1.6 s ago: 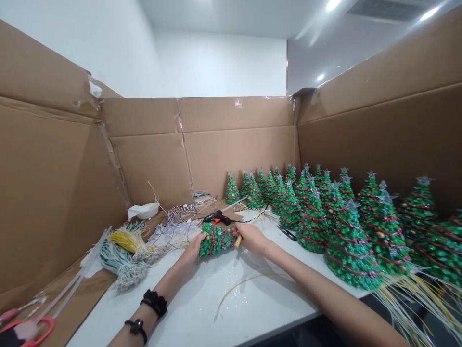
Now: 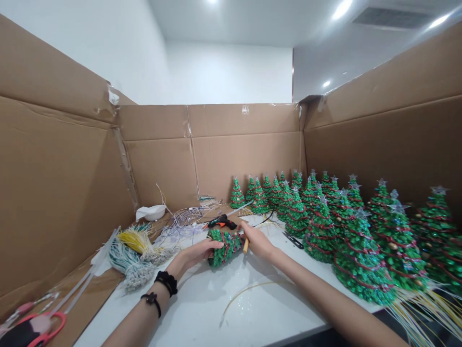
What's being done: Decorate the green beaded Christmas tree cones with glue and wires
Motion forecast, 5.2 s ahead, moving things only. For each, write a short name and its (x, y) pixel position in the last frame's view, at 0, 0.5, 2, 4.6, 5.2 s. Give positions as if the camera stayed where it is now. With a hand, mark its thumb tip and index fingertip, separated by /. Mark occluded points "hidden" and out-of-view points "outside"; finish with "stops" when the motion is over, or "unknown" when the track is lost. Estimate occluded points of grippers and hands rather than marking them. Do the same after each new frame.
wooden-handled awl: (246, 245) (249, 237) (251, 239) hidden (276, 248)
left hand: (225, 245)/(229, 242) (226, 248)/(230, 240) (225, 246)/(225, 245) (207, 243)/(207, 239) unknown
right hand: (244, 240)/(238, 232) (248, 234)/(246, 232) (254, 237)/(248, 238) unknown

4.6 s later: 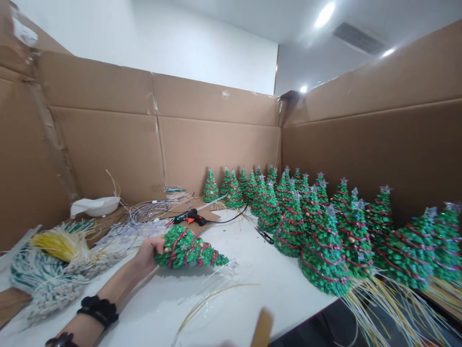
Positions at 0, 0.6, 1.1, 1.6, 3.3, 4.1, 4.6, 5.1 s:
green beaded Christmas tree cone: (188, 250) (188, 255) (188, 257) (208, 265) (187, 258) (201, 261) (204, 262) (206, 261)
wooden-handled awl: hidden (246, 253) (245, 258) (241, 251) (251, 258) (233, 270) (227, 253) (228, 237)
thin yellow-white wire: hidden (218, 323) (217, 323) (222, 323) (200, 281) hidden hidden hidden

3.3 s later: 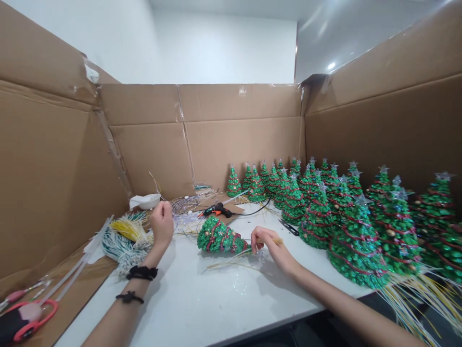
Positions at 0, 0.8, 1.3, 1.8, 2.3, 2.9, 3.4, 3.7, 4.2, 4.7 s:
green beaded Christmas tree cone: (219, 238) (230, 242) (233, 243) (235, 243) (230, 243) (235, 245) (237, 244) (236, 243) (223, 236) (223, 236)
wooden-handled awl: (274, 241) (259, 251) (252, 237) (253, 223) (252, 262) (259, 268) (276, 242) (263, 266) (275, 244) (270, 240)
thin yellow-white wire: (231, 257) hidden hidden hidden hidden hidden hidden hidden (221, 220) (235, 220)
left hand: (168, 204)/(171, 213) (227, 224)/(228, 228) (226, 225)/(226, 230) (229, 227)/(229, 230) (229, 226)/(229, 229) (231, 227)/(232, 230) (232, 227)/(231, 229) (231, 228)/(231, 230) (164, 201)/(166, 205) (198, 201)/(196, 188)
right hand: (256, 229)/(256, 248) (241, 242)/(243, 255) (251, 225)/(246, 241) (240, 225)/(241, 241) (235, 252)/(242, 260) (240, 258)/(248, 266) (258, 236)/(249, 232) (248, 262)/(248, 263) (263, 230)/(259, 236) (260, 226)/(258, 233)

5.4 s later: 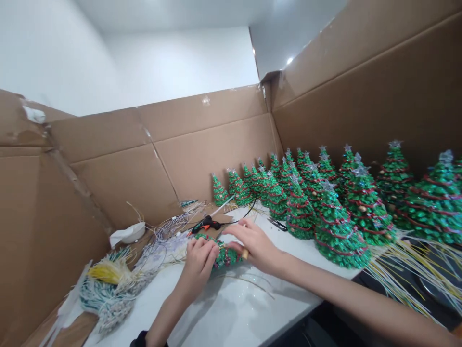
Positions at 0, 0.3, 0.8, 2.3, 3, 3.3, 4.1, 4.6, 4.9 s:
green beaded Christmas tree cone: (222, 254) (215, 259) (215, 259) (215, 259) (212, 257) (212, 257) (215, 258) (217, 258) (220, 258)
wooden-handled awl: (245, 254) (236, 249) (237, 257) (241, 247) (243, 245) (241, 247) (239, 248) (240, 245) (241, 243)
thin yellow-white wire: (199, 243) (190, 255) (188, 260) (197, 246) (209, 246) (211, 243) hidden hidden hidden
left hand: (216, 246)/(217, 259) (210, 243)/(214, 256) (214, 251)/(214, 265) (187, 243)/(192, 253) (195, 255)/(197, 262) (199, 255)/(205, 256) (212, 268)/(218, 271) (216, 267)/(221, 266) (218, 271)/(226, 259)
right hand: (229, 244)/(224, 236) (222, 244)/(222, 249) (221, 253)/(222, 260) (229, 248)/(229, 253) (238, 250)/(237, 254) (237, 250)/(238, 254) (244, 250)/(231, 244) (246, 247)/(225, 232) (246, 246)/(224, 234)

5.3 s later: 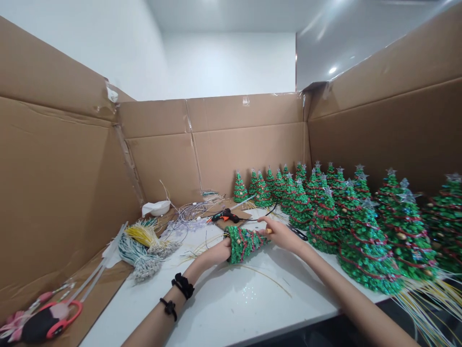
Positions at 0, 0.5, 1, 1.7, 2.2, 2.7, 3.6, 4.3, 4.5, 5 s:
wooden-handled awl: (267, 231) (275, 233) (273, 230) (267, 234) (277, 229) (272, 231) (267, 233) (270, 233) (274, 229) (274, 231)
left hand: (240, 254)/(247, 245) (239, 253)/(245, 245) (240, 252)/(246, 244) (241, 254)/(247, 246) (242, 250)/(249, 245) (244, 253)/(252, 247) (241, 249)/(249, 249) (233, 248)/(235, 254) (228, 244)/(230, 251) (230, 250)/(229, 256)
right hand: (262, 232)/(258, 225) (269, 236)/(273, 244) (267, 228)/(273, 236) (260, 231)/(266, 239) (271, 230)/(272, 235) (269, 232)/(268, 236) (269, 232)/(264, 235) (271, 232)/(266, 238) stops

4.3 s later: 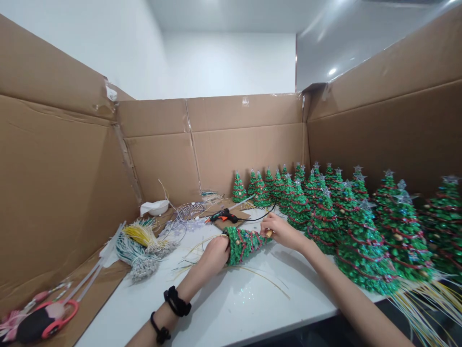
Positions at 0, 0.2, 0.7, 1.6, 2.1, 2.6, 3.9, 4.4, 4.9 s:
wooden-handled awl: (269, 233) (272, 230) (272, 231) (273, 224) (278, 225) (273, 225) (265, 234) (263, 234) (257, 237)
right hand: (270, 232)/(265, 238) (270, 229)/(266, 235) (270, 229)/(266, 236) (267, 225)/(266, 228) (269, 227)/(282, 235) (263, 225)/(271, 230) (259, 233)/(267, 242) (258, 234)/(265, 243) (253, 234)/(258, 242)

